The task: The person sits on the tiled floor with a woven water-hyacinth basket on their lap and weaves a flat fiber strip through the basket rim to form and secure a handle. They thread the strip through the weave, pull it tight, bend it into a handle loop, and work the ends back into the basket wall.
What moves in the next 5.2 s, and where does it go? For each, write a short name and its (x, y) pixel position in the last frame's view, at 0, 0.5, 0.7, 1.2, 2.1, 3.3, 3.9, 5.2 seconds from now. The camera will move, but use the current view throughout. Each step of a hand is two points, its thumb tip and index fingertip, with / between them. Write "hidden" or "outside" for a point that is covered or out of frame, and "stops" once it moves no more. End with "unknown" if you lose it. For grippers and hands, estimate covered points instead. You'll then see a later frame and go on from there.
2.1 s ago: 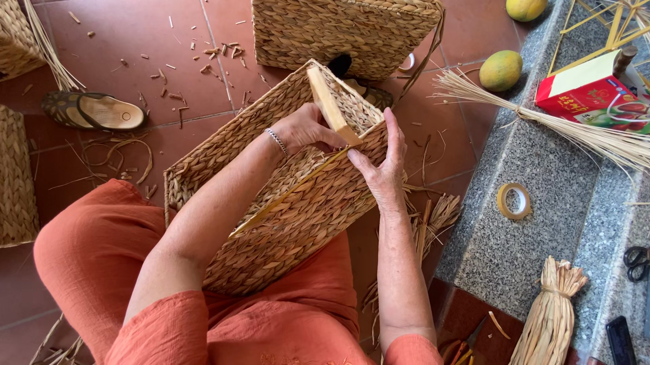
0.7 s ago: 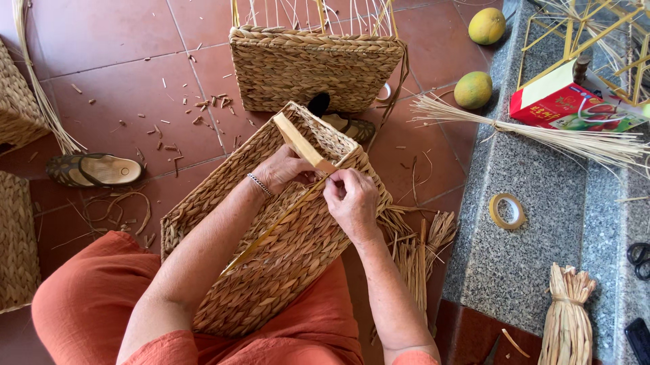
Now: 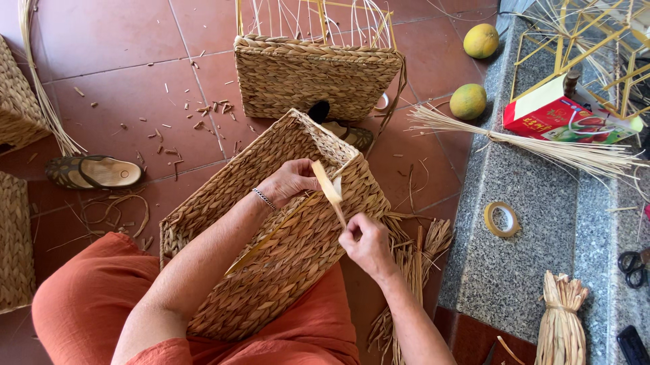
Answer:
rectangular woven water-hyacinth basket: (274, 223) (266, 219) (257, 217) (246, 216) (234, 197) (243, 207) (251, 208) (244, 201)
flat tan fiber strip: (328, 186) (328, 228) (324, 229) (313, 235) (294, 240) (243, 107) (260, 138) (274, 136)
left hand: (326, 184)/(325, 172) (321, 180)/(318, 167) (316, 179)/(317, 166) (303, 170)/(300, 163) (293, 169)/(292, 160) (254, 115)/(248, 110) (219, 117)/(211, 109) (295, 174)/(293, 163)
right hand: (346, 228)/(349, 229) (347, 295)/(345, 295) (340, 304)/(339, 303) (311, 208)/(313, 205) (295, 203)/(295, 215) (302, 167)/(340, 125) (303, 180)/(347, 130) (303, 180)/(348, 128)

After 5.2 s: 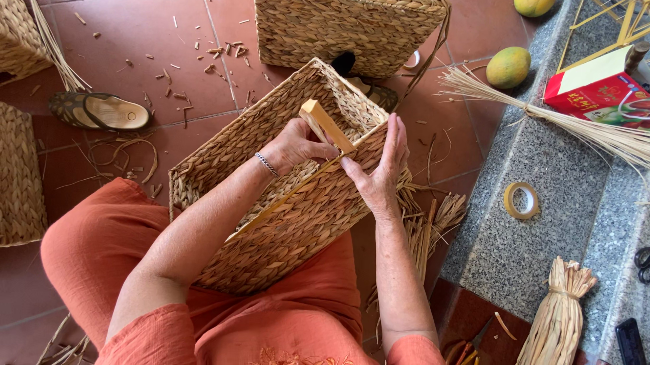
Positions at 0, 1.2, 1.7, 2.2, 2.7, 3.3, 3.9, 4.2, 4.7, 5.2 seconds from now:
rectangular woven water-hyacinth basket: (287, 177) (283, 169) (283, 168) (282, 169) (281, 166) (285, 158) (284, 160) (279, 158) (281, 160) (276, 157)
flat tan fiber strip: (317, 114) (317, 128) (342, 175) (343, 200) (342, 224) (335, 220) (266, 63) (287, 103) (280, 87) (290, 87)
left hand: (334, 153)/(333, 142) (337, 146)/(335, 132) (338, 148)/(343, 137) (336, 156)/(341, 140) (333, 150)/(328, 141) (338, 147)/(330, 144) (327, 124)/(331, 136) (308, 112)/(313, 119) (276, 97)/(269, 60) (285, 84)/(297, 104)
right hand: (343, 161)/(394, 116) (345, 159)/(349, 162) (366, 234)/(367, 230) (359, 269)/(359, 268) (330, 192)/(332, 199) (330, 200)/(334, 214) (365, 143)/(387, 121) (345, 140)/(400, 90) (335, 148)/(398, 94) (336, 142)/(398, 85)

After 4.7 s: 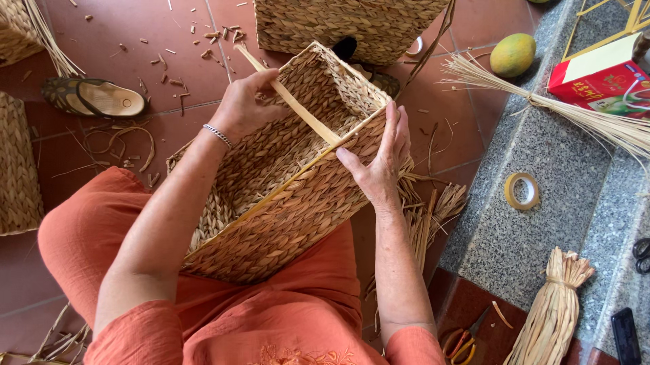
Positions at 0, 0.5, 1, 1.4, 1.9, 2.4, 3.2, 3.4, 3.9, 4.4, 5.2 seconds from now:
rectangular woven water-hyacinth basket: (288, 164) (285, 161) (285, 162) (285, 163) (289, 160) (288, 163) (287, 161) (285, 160) (282, 168) (284, 169) (275, 176)
flat tan fiber strip: (286, 96) (297, 97) (310, 114) (323, 117) (317, 114) (319, 118) (318, 134) (331, 138) (330, 204) (328, 222) (311, 225)
left hand: (283, 106)/(277, 72) (291, 94)/(302, 112) (327, 141)/(328, 127) (338, 143)/(336, 128) (329, 138)/(332, 129) (331, 143)/(331, 141) (328, 152)/(331, 135) (328, 154)/(326, 142) (325, 162)/(320, 148) (323, 161)/(317, 157) (318, 177)/(315, 161)
right hand: (337, 153)/(393, 106) (338, 148)/(394, 98) (336, 150)/(393, 104) (335, 149)/(394, 104) (340, 150)/(396, 101) (338, 149)/(397, 103) (347, 158)/(350, 159) (350, 198)/(352, 198) (343, 269)/(337, 264) (325, 199)/(326, 214) (301, 227)/(316, 237)

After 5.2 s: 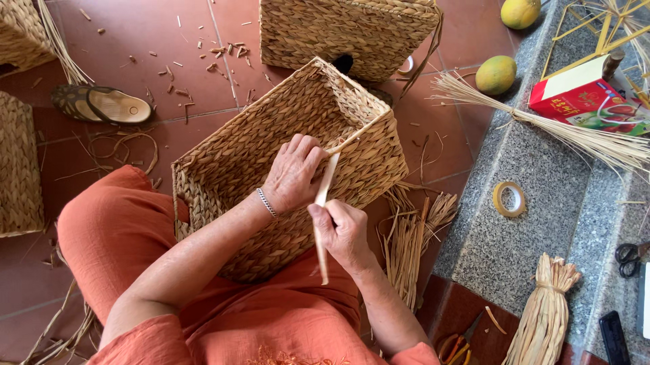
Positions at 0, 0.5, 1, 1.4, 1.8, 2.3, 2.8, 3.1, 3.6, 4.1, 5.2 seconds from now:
rectangular woven water-hyacinth basket: (289, 169) (287, 162) (285, 160) (286, 160) (285, 161) (287, 159) (289, 161) (290, 159) (291, 160) (292, 163) (281, 156)
flat tan fiber strip: (320, 211) (280, 112) (283, 108) (294, 107) (305, 122) (310, 122) (313, 125) (319, 123) (326, 141) (328, 193) (321, 205)
left hand: (326, 171)/(323, 157) (300, 119)/(304, 123) (279, 121)/(274, 93) (284, 102)/(295, 121) (318, 143)/(319, 137) (320, 146)/(321, 138) (321, 144)/(327, 136) (327, 146)/(329, 139) (323, 153)/(326, 138) (322, 160)/(324, 146) (324, 160)/(320, 148)
right hand: (313, 210)/(324, 221) (336, 144)/(361, 109) (327, 153)/(365, 108) (331, 153)/(363, 108) (328, 155)/(362, 110) (327, 153)/(365, 111) (328, 154)/(362, 129) (333, 154)/(339, 153) (341, 176)/(343, 178) (333, 249)/(333, 247) (320, 202)/(319, 212)

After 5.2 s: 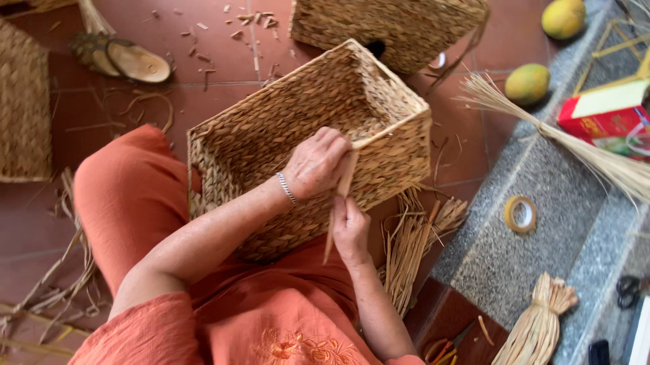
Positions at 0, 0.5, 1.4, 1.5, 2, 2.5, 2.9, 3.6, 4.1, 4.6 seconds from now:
rectangular woven water-hyacinth basket: (307, 149) (292, 137) (313, 144) (313, 144) (313, 138) (312, 137) (310, 133) (308, 127) (311, 137) (316, 146)
flat tan fiber strip: (338, 203) (305, 93) (316, 117) (317, 114) (323, 113) (327, 116) (326, 117) (342, 144) (336, 186) (338, 197)
left hand: (350, 158)/(348, 147) (333, 130)/(336, 133) (288, 100)/(290, 84) (290, 94)/(283, 89) (330, 132)/(332, 130) (336, 139)/(338, 131) (335, 131)/(343, 126) (335, 127)/(335, 124) (335, 153)/(341, 142) (326, 169)/(342, 143)
right hand: (336, 199)/(333, 208) (345, 151)/(343, 141) (344, 156)/(358, 128) (347, 154)/(358, 129) (343, 150)/(358, 124) (343, 151)/(362, 140) (340, 148)/(346, 143) (352, 176)/(354, 178) (333, 231)/(335, 229) (334, 190)/(331, 201)

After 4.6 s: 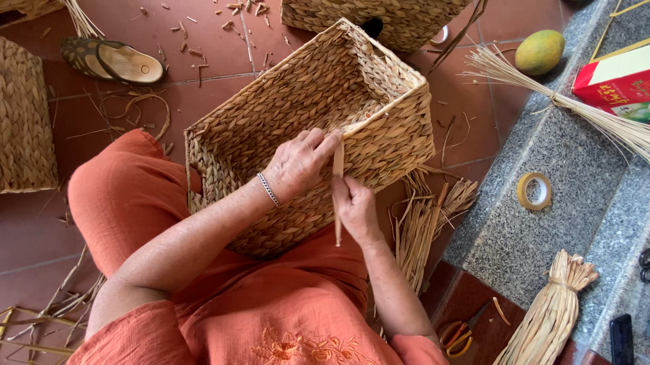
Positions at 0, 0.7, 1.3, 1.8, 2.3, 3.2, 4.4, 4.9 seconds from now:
rectangular woven water-hyacinth basket: (310, 137) (305, 132) (301, 132) (302, 131) (303, 132) (300, 130) (302, 124) (305, 132)
flat tan fiber strip: (337, 188) (329, 183) (294, 103) (302, 101) (310, 112) (315, 113) (325, 163) (328, 183)
left hand: (322, 159)/(337, 132) (325, 161)/(340, 127) (308, 109)/(302, 94) (295, 118)/(301, 92) (304, 114)/(311, 118) (320, 141)/(321, 130) (321, 133)/(326, 128) (322, 146)/(325, 141)
right hand: (333, 180)/(331, 191) (320, 186)/(324, 200) (343, 133)/(348, 113) (329, 146)/(352, 111) (328, 149)/(349, 115) (323, 149)/(328, 142) (337, 199)/(338, 202) (348, 199)/(346, 196)

